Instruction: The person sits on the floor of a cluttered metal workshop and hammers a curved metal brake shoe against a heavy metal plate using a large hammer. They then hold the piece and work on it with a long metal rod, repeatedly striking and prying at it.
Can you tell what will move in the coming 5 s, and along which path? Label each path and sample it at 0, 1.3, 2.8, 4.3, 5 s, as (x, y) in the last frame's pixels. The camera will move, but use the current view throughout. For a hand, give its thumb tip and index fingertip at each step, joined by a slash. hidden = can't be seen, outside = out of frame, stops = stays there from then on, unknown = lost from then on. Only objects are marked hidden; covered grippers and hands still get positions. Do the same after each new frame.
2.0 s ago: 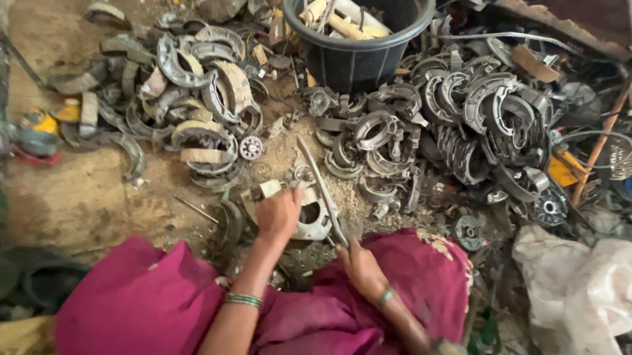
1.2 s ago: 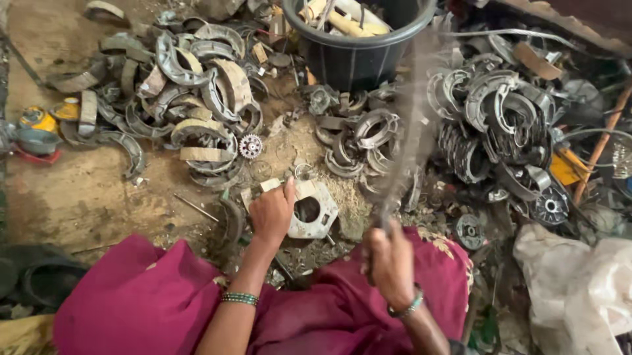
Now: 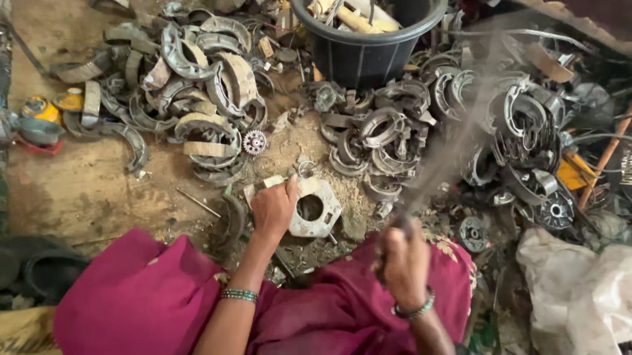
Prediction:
long curved metal blade: (452, 143) (524, 199) (335, 169) (430, 176) (327, 196)
right hand: (392, 232)/(387, 232) (397, 238)/(385, 236) (347, 233)/(351, 232) (372, 241)/(366, 239) (340, 241)/(345, 240)

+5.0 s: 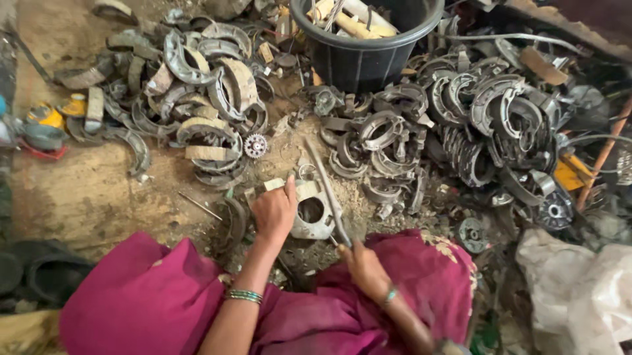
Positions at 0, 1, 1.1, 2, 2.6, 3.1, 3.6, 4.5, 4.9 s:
long curved metal blade: (329, 195) (513, 212) (335, 170) (478, 153) (512, 160) (385, 166) (346, 184) (498, 183) (429, 135)
right hand: (343, 240)/(347, 239) (392, 240)/(378, 238) (359, 238)/(353, 239) (400, 235)/(390, 233) (405, 235)/(393, 236) (376, 235)/(370, 241) (349, 235)/(348, 242) (389, 234)/(376, 227) (379, 230)/(373, 226)

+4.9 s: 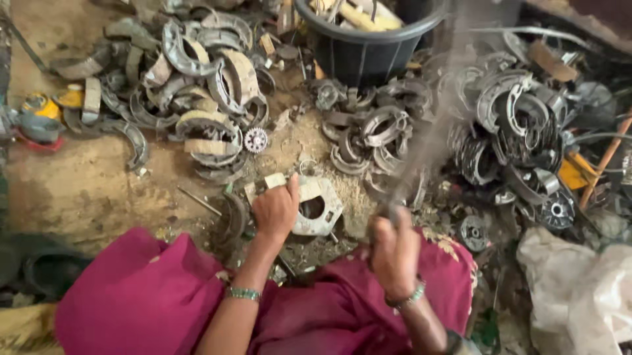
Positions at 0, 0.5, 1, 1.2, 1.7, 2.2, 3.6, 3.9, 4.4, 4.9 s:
long curved metal blade: (434, 128) (377, 150) (351, 177) (504, 157) (389, 154) (331, 170) (331, 192) (329, 190) (332, 173) (348, 162)
left hand: (296, 178)/(288, 199) (296, 177)/(286, 202) (293, 175)/(285, 199) (293, 176)/(285, 200) (291, 176)/(282, 199) (294, 177)/(285, 196) (299, 196)/(283, 200) (298, 214)/(287, 195) stops
right hand: (381, 225)/(375, 220) (366, 222)/(363, 229) (353, 233)/(354, 235) (416, 233)/(399, 231) (378, 226)/(372, 232) (341, 233)/(346, 234) (334, 234)/(338, 243) (334, 234)/(337, 242) (336, 235)/(345, 223) (339, 229)/(346, 225)

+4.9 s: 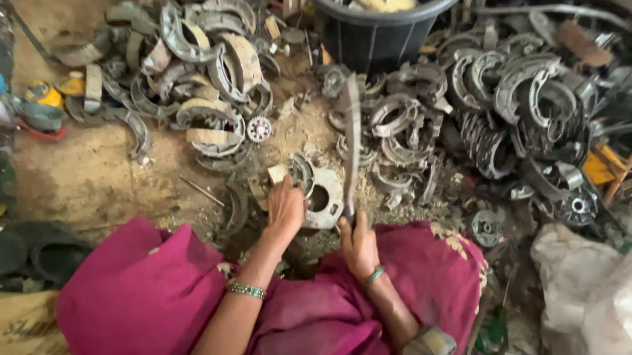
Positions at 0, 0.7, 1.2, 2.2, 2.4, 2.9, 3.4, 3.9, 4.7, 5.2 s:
long curved metal blade: (354, 153) (351, 165) (329, 176) (412, 137) (534, 234) (538, 202) (429, 134) (365, 157) (550, 199) (463, 131)
left hand: (306, 202)/(299, 193) (308, 188)/(305, 174) (306, 188)/(297, 168) (300, 189)/(302, 171) (301, 189)/(301, 172) (299, 189)/(302, 175) (300, 186)/(304, 177) (301, 182)/(302, 178) (299, 189)/(301, 174) (301, 181)/(301, 174)
right hand: (343, 223)/(351, 218) (342, 220)/(347, 217) (333, 228)/(343, 217) (387, 226)/(386, 221) (412, 223)/(405, 218) (412, 218)/(406, 210) (387, 219)/(387, 214) (361, 223)/(368, 213) (428, 215)/(421, 208) (397, 213)/(399, 214)

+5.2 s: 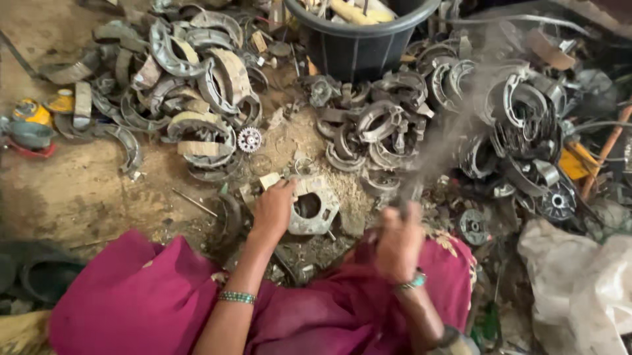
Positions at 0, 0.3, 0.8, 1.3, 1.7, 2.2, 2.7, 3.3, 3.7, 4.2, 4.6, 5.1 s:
long curved metal blade: (444, 133) (339, 172) (506, 189) (526, 202) (366, 145) (338, 180) (321, 181) (373, 156) (519, 208) (430, 133) (338, 179) (321, 169)
right hand: (388, 214)/(390, 215) (351, 217)/(360, 212) (386, 218)/(384, 210) (416, 214)/(411, 205) (361, 218)/(368, 215) (341, 228)/(351, 226) (342, 226)/(350, 220) (350, 223)/(356, 223) (394, 221)/(389, 218) (379, 221)/(378, 220) (344, 228)/(354, 220) (345, 229)/(347, 227)

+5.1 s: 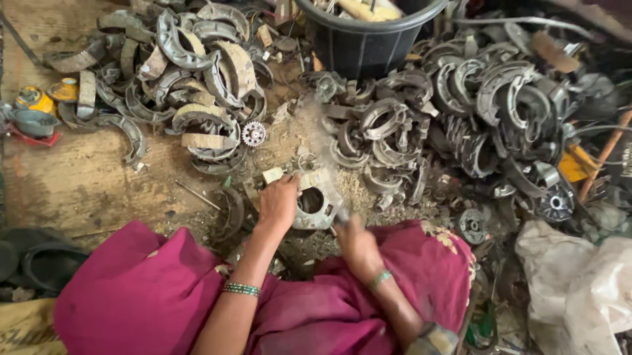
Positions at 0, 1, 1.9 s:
long curved metal blade: (326, 166) (519, 179) (339, 175)
right hand: (349, 225)/(350, 224) (398, 216)/(395, 212) (344, 221)/(352, 216)

